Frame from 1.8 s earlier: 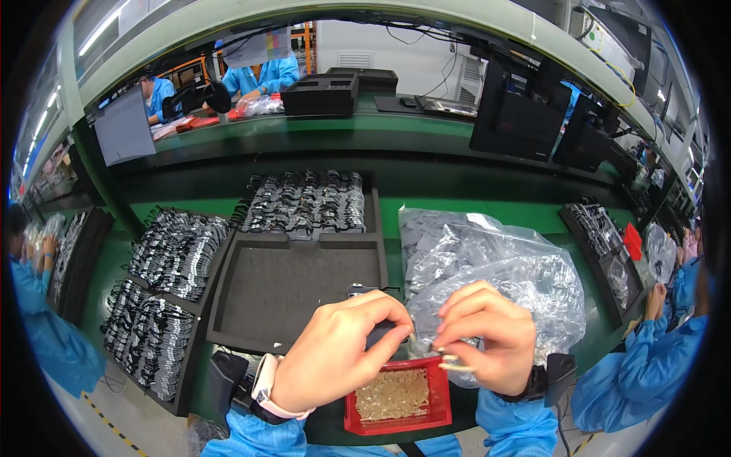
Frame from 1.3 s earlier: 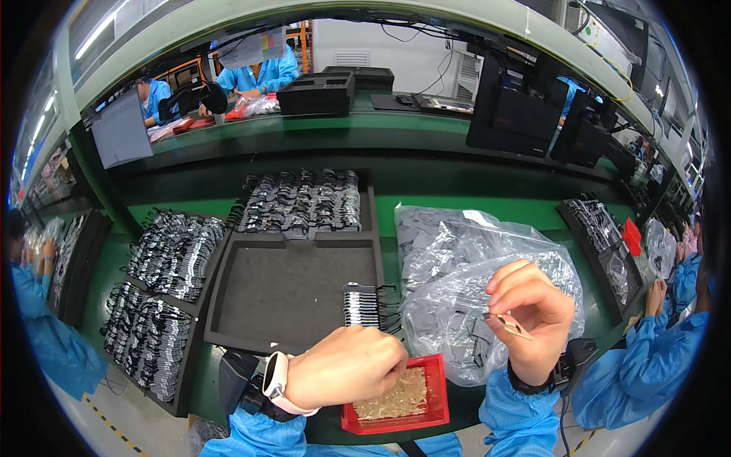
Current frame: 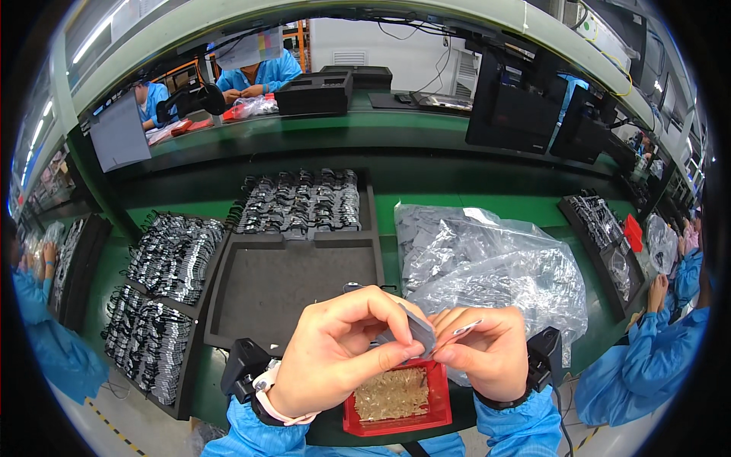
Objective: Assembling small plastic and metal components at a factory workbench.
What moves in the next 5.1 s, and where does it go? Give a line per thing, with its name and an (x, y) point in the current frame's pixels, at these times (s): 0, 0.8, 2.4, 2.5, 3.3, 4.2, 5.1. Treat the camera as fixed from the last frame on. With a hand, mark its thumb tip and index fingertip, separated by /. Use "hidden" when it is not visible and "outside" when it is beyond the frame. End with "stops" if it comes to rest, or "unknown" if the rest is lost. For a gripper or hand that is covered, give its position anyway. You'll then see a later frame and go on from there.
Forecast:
gray plastic plate: (418, 331) (419, 329) (580, 261) (594, 258) (582, 235) (577, 231) (393, 312)
black flex cable with metal strip: (461, 330) (464, 325) (587, 217) (594, 217) (526, 276) (518, 312) (431, 289)
left hand: (421, 351)/(403, 342) (423, 347)/(402, 339) (470, 362)/(479, 325) (469, 361)/(479, 323) (476, 394)/(468, 383) (467, 371)/(474, 353) (382, 325)/(373, 279)
right hand: (433, 354)/(431, 344) (437, 352)/(430, 343) (591, 241)/(579, 250) (600, 243)/(592, 253) (606, 239)/(579, 231) (588, 217)/(573, 209) (407, 313)/(409, 284)

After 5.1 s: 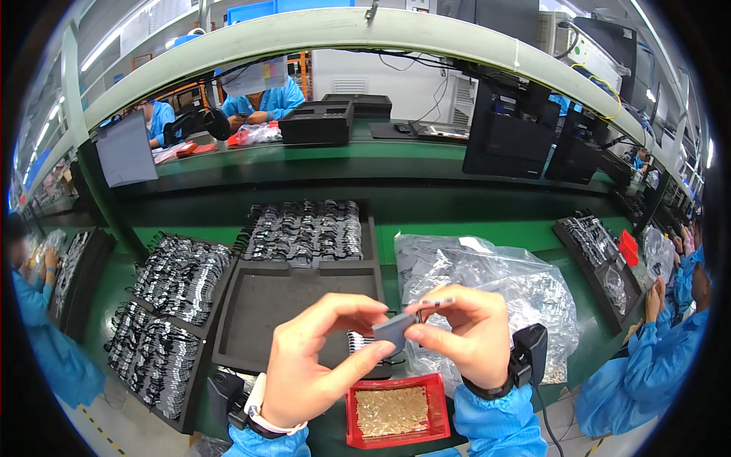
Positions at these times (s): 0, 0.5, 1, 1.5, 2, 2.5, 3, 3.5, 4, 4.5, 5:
gray plastic plate: (394, 331) (378, 334) (382, 346) (404, 350) (436, 345) (428, 357) (425, 367) (418, 375) (399, 370) (395, 380) (423, 365)
black flex cable with metal strip: (427, 311) (408, 329) (390, 327) (401, 328) (407, 327) (398, 319) (397, 364) (403, 344) (401, 338) (393, 345) (407, 338)
left hand: (385, 343)/(377, 303) (378, 335)/(376, 315) (385, 351)/(386, 332) (387, 350)/(388, 338) (392, 368)/(376, 337) (377, 347)/(394, 332) (381, 348)/(399, 331) (374, 346)/(387, 337) (378, 341)/(388, 331) (375, 348)/(380, 338) (373, 340)/(383, 328)
right hand: (406, 332)/(408, 307) (412, 337)/(409, 310) (417, 347)/(424, 338) (419, 341)/(430, 324) (429, 327)/(431, 313) (421, 338)/(409, 333) (417, 349)/(408, 339) (414, 357)/(413, 349) (407, 355)/(409, 343) (404, 363)/(405, 353) (423, 344)/(419, 331)

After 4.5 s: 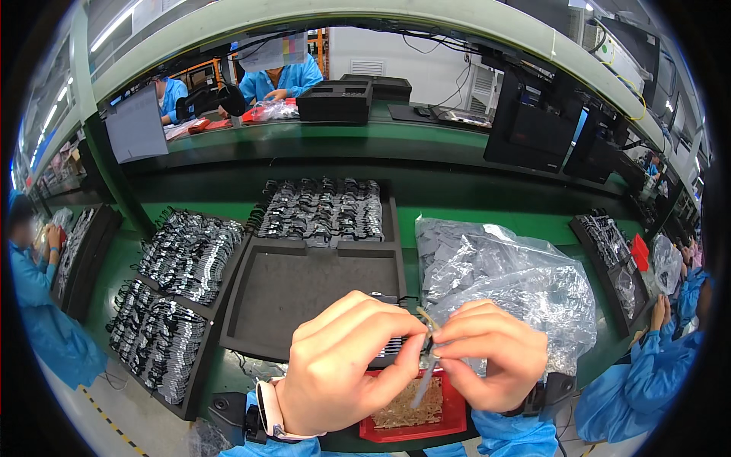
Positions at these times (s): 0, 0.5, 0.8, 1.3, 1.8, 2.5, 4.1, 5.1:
gray plastic plate: (427, 375) (459, 359) (435, 361) (427, 353) (433, 355) (423, 356) (451, 316) (452, 318)
black flex cable with metal strip: (429, 336) (445, 329) (443, 328) (440, 323) (441, 326) (427, 324) (438, 305) (441, 307)
left hand: (410, 339)/(418, 329) (408, 330)/(424, 318) (420, 329)/(427, 315) (421, 327)/(429, 317) (429, 336)/(441, 328) (423, 330)/(423, 325) (420, 332)/(430, 315) (420, 333)/(436, 313)
right hand: (437, 356)/(442, 345) (460, 335)/(457, 322) (444, 346)/(451, 332) (446, 344)/(450, 340) (446, 346)/(455, 344) (436, 345)/(443, 339) (455, 308)/(447, 298) (456, 306)/(451, 296)

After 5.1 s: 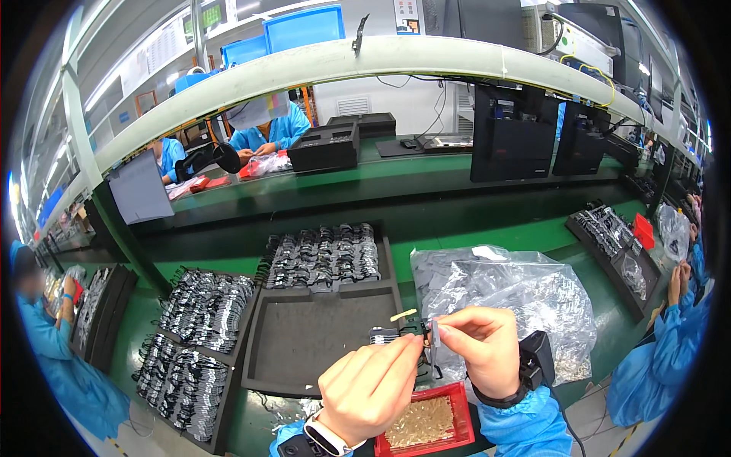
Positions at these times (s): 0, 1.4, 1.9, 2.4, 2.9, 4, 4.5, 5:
gray plastic plate: (434, 342) (460, 326) (433, 341) (436, 344) (505, 300) (488, 317) (447, 344) (436, 349)
black flex cable with metal strip: (421, 334) (447, 317) (421, 337) (423, 336) (490, 300) (474, 313) (449, 346) (418, 380)
left hand: (405, 358)/(414, 339) (407, 354)/(414, 344) (409, 355)/(418, 343) (417, 355)/(419, 343) (409, 400)/(416, 398) (416, 392)/(421, 382) (438, 369)/(452, 377) (407, 361)/(436, 361)
right hand: (437, 331)/(432, 323) (463, 310)/(455, 304) (437, 337)/(429, 329) (440, 333)/(433, 325) (505, 288)/(497, 285) (487, 300)/(480, 293) (454, 330)/(457, 321) (439, 379)/(444, 367)

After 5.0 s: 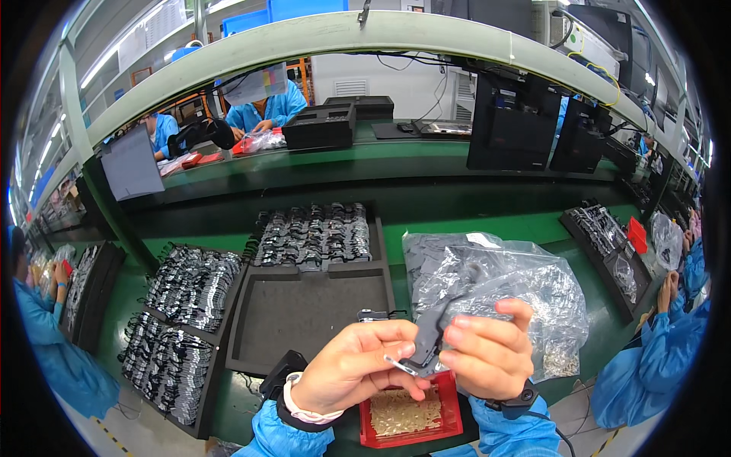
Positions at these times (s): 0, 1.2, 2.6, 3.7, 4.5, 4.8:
gray plastic plate: (428, 335) (415, 338) (385, 345) (415, 345) (425, 334) (426, 337)
left hand: (398, 346)/(428, 347) (400, 349)/(397, 338) (404, 347)/(389, 339) (399, 358)/(401, 337) (412, 347)/(411, 340) (401, 351)/(401, 334)
right hand: (430, 366)/(437, 354) (430, 351)/(430, 333) (403, 360)/(406, 343) (421, 348)/(425, 336) (418, 340)/(415, 331) (423, 337)/(421, 331)

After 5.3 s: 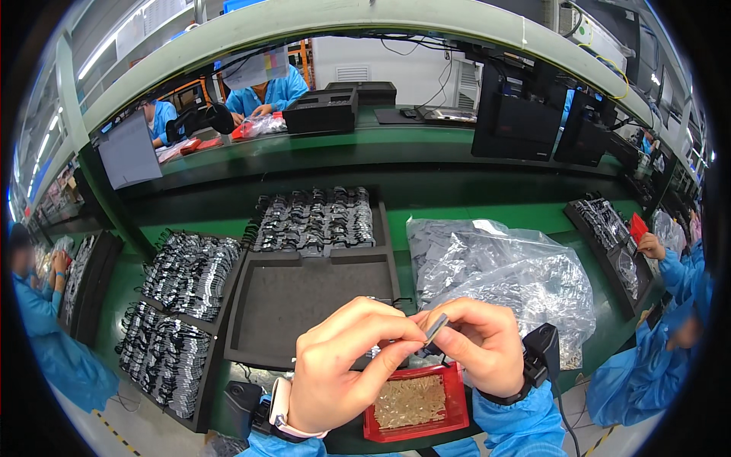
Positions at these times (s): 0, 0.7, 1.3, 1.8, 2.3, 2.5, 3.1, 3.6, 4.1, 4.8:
gray plastic plate: (434, 330) (513, 304) (452, 307) (447, 335) (444, 340) (444, 344) (444, 353) (465, 346) (456, 354) (461, 349)
black flex cable with metal strip: hidden (509, 326) (455, 325) hidden hidden hidden hidden hidden hidden hidden
left hand: (415, 341)/(413, 334) (413, 382)/(415, 378) (418, 333)/(424, 316) (408, 345)/(424, 325) (405, 350)/(429, 328) (420, 347)/(431, 336) (414, 357)/(435, 338) (443, 361)/(447, 343) (439, 365)/(436, 341) (429, 358)/(442, 347)
right hand: (432, 334)/(422, 325) (511, 309)/(501, 304) (456, 313)/(457, 295) (432, 338)/(435, 325) (432, 342)/(436, 333) (432, 345)/(435, 337) (445, 345)/(437, 341) (444, 352)/(447, 341) (439, 360)/(442, 346) (446, 354)/(442, 347)

